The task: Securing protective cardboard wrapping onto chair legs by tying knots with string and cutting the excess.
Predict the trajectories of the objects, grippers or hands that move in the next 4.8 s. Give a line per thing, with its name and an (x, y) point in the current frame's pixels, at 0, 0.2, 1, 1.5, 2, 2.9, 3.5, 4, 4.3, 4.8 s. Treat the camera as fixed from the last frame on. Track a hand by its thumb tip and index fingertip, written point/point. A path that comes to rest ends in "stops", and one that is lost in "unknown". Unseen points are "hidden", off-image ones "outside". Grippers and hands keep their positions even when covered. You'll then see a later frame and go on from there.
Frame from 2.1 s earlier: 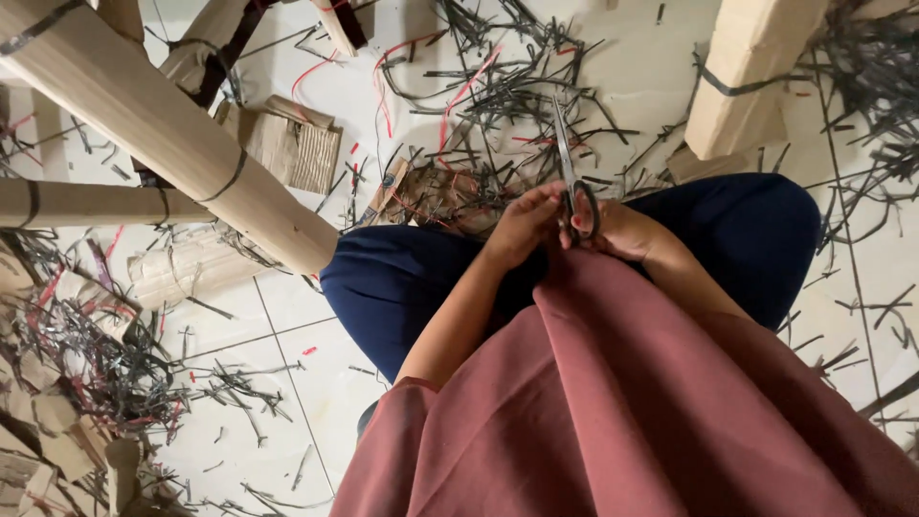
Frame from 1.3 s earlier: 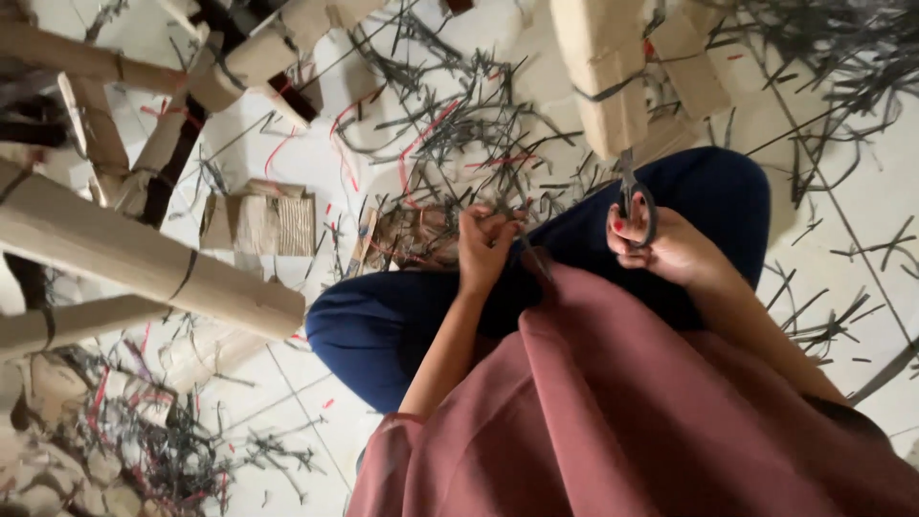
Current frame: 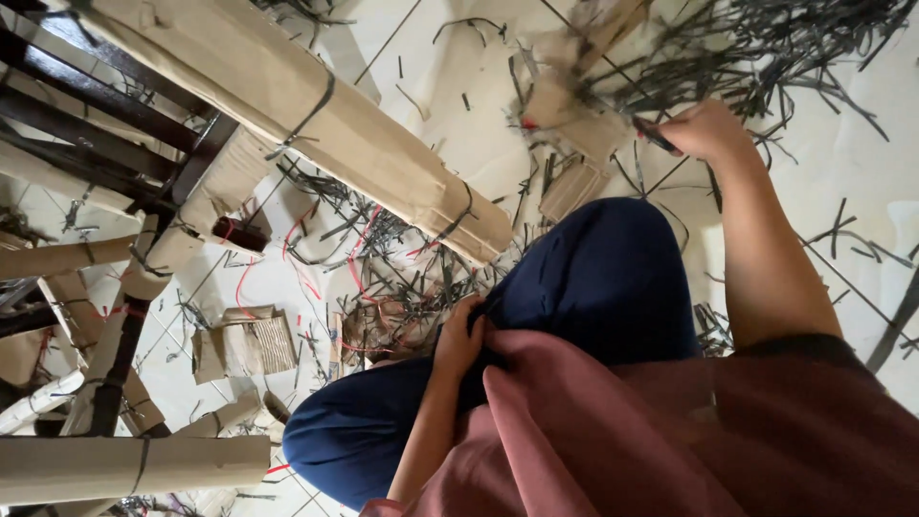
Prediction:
black-handled scissors: (636, 124) (661, 106) (584, 97) (566, 152) (656, 188) (767, 136) (785, 174) (846, 270) (817, 260) (785, 325)
long black plastic string: (897, 323) (897, 323) (897, 323) (897, 323) (897, 323) (897, 323) (897, 323) (897, 323) (893, 254) (758, 378)
flat cardboard scrap: (577, 124) (542, 135) (522, 141) (513, 166) (529, 147) stops
bunch of black string offcuts: (639, 89) (609, 94) (539, 100) (500, 110) (533, 89) stops
left hand: (481, 322)/(480, 299) (478, 324)/(479, 303) (476, 318)/(478, 303) (471, 319)/(470, 304) (468, 314)/(464, 298) (462, 315)/(460, 298) (448, 300)/(454, 293) (463, 273)/(465, 265) (467, 272)/(469, 262) (596, 355)/(596, 312)
right hand: (659, 130)/(665, 142) (672, 117)/(683, 132) (594, 130)/(614, 136) (580, 157)/(591, 157) (666, 194)/(679, 192) (763, 144)/(760, 166) (770, 198)/(784, 201) (832, 302)/(866, 302) (788, 289)/(812, 289) (650, 338)/(676, 327)

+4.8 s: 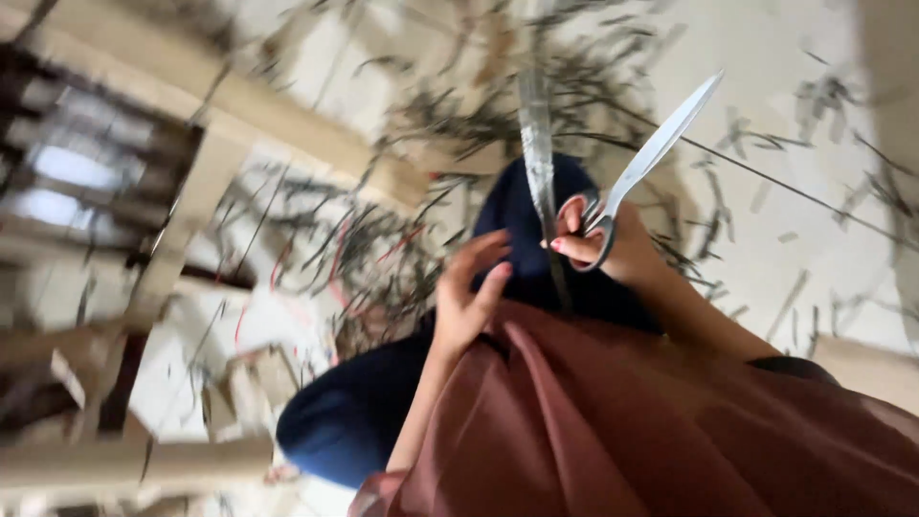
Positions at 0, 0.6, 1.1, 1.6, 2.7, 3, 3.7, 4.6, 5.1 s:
black-handled scissors: (625, 187) (422, 237) (421, 258) stops
long black plastic string: (540, 180) (378, 307) (336, 292) (312, 287) (290, 332) (296, 333) (287, 344) (286, 357) (290, 359)
left hand: (508, 267)/(500, 234) (389, 270)/(394, 267) (369, 274)/(368, 269) (370, 273)/(373, 268) (358, 289)/(368, 291) (354, 290)/(364, 288) (355, 288)/(350, 285) (316, 307)/(321, 305) (315, 308)/(323, 304)
right hand: (553, 246)/(571, 232) (421, 276)/(431, 270) (414, 259)/(413, 257) (376, 263)/(373, 261) (358, 291)/(348, 296) (365, 283)/(357, 290) (317, 305)/(309, 302) (320, 299)/(312, 297) (325, 305)/(321, 297)

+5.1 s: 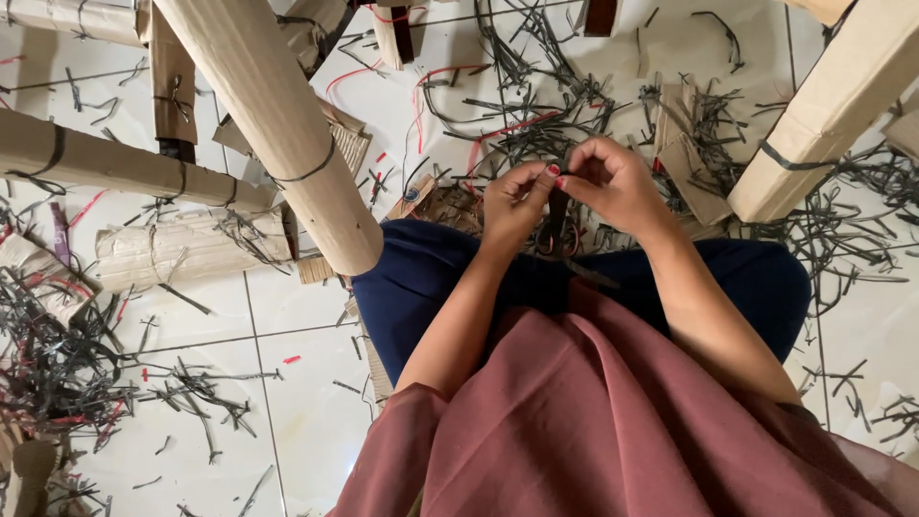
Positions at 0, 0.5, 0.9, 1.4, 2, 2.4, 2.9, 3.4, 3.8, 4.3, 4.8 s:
long black plastic string: (557, 194) (556, 192) (554, 192) (552, 195) (602, 166) (645, 73) outside outside outside (600, 37) (599, 22)
left hand: (551, 168)/(554, 173) (551, 170)/(555, 171) (552, 169)/(556, 169) (531, 165)/(541, 167) (556, 211)/(559, 218) (519, 240)/(503, 237) (548, 140)/(545, 123) (545, 147)/(546, 126) (549, 148)/(548, 124) (542, 58)/(526, 27) (564, 65)/(561, 43)
right hand: (562, 178)/(569, 169) (559, 178)/(575, 174) (563, 178)/(567, 165) (564, 182)/(573, 179) (633, 144)/(631, 165) (717, 52)/(652, 64) outside outside (547, 7)/outside (553, 12)/outside outside

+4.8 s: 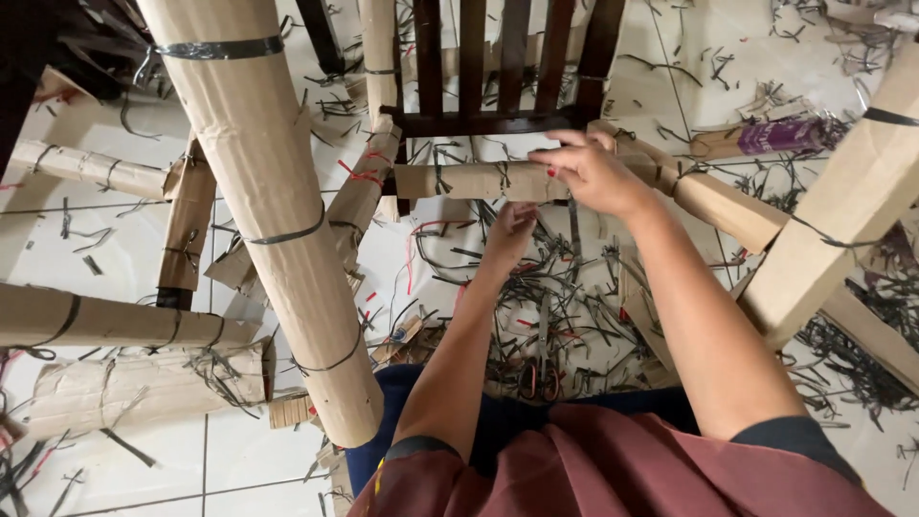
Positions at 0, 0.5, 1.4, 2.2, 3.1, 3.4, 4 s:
long black plastic string: (569, 204) (549, 206) (524, 201) (529, 171) (528, 177) (534, 184) (531, 177)
left hand: (533, 219)/(528, 199) (535, 211)/(539, 203) (508, 224)/(520, 224) (526, 181)/(530, 163) (524, 195)/(461, 138) (545, 202)/(489, 135) (531, 188)/(524, 168)
right hand: (553, 172)/(535, 157) (528, 153)/(511, 156) (519, 187)/(533, 152) (539, 145)/(539, 137) (530, 164)/(540, 162) (533, 166)/(539, 168) (542, 173)/(539, 179)

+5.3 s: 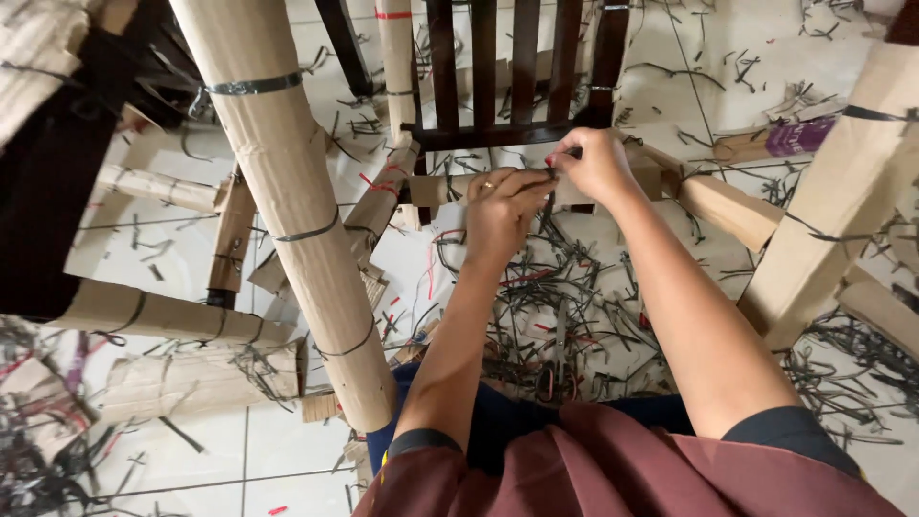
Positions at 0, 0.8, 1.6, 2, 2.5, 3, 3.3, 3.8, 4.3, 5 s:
black-handled scissors: (557, 356) (557, 356) (557, 356) (557, 356) (557, 356) (557, 356) (557, 356) (559, 342) (600, 335) (604, 335)
left hand: (554, 192)/(554, 187) (546, 187)/(544, 110) (560, 179)/(528, 109) (563, 179)/(571, 152) (569, 184)/(565, 164) (543, 264)/(544, 245) (599, 432)/(615, 395) (582, 356)/(573, 318) (552, 193)/(588, 162) (575, 186)/(586, 178)
right hand: (553, 165)/(559, 158) (558, 173)/(565, 170) (564, 176)/(567, 182) (573, 169)/(557, 173) (570, 155)/(564, 159) (594, 237)/(595, 215) (579, 348)/(575, 355) (552, 372)/(569, 382) (597, 381)/(601, 381) (635, 385)/(588, 386)

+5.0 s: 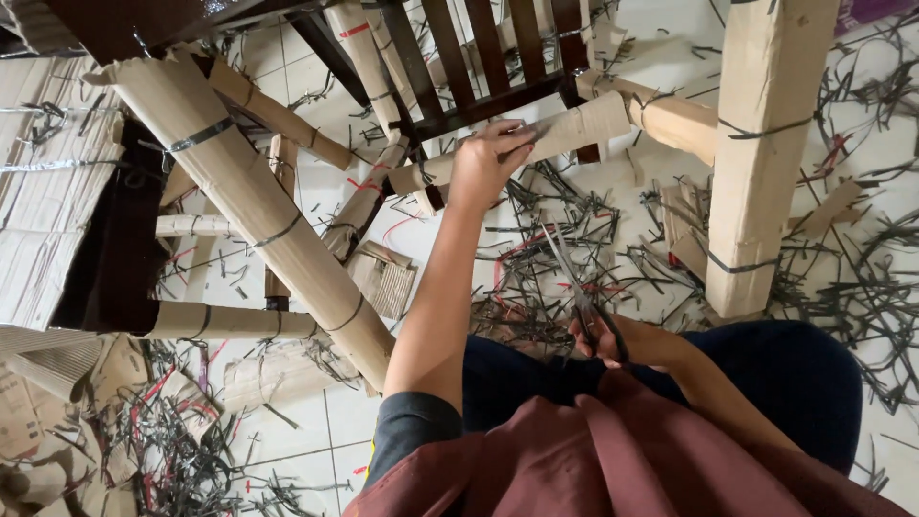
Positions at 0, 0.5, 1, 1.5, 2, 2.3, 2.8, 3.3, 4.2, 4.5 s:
black-handled scissors: (577, 290) (573, 287) (567, 272) (514, 189) (524, 204) (541, 208) (627, 292) (625, 282) (614, 267) (609, 276)
long black plastic string: (517, 139) (515, 143) (517, 141) (500, 144) (490, 159) hidden hidden hidden hidden hidden
left hand: (529, 149)/(536, 138) (525, 162)/(493, 112) (523, 132)/(523, 129) (495, 139)/(487, 136) (491, 149)/(482, 162) (491, 153)/(481, 163) (545, 276)/(543, 268) (585, 334)/(581, 332) (511, 280)/(523, 264) (484, 280)/(492, 256)
right hand: (601, 335)/(576, 342) (601, 328)/(576, 341) (587, 299)/(573, 324) (564, 198)/(508, 233) (560, 211)/(530, 248) (571, 209)/(550, 251) (622, 300)/(638, 311) (623, 318)/(649, 322) (626, 271)/(628, 264) (562, 326)/(543, 302)

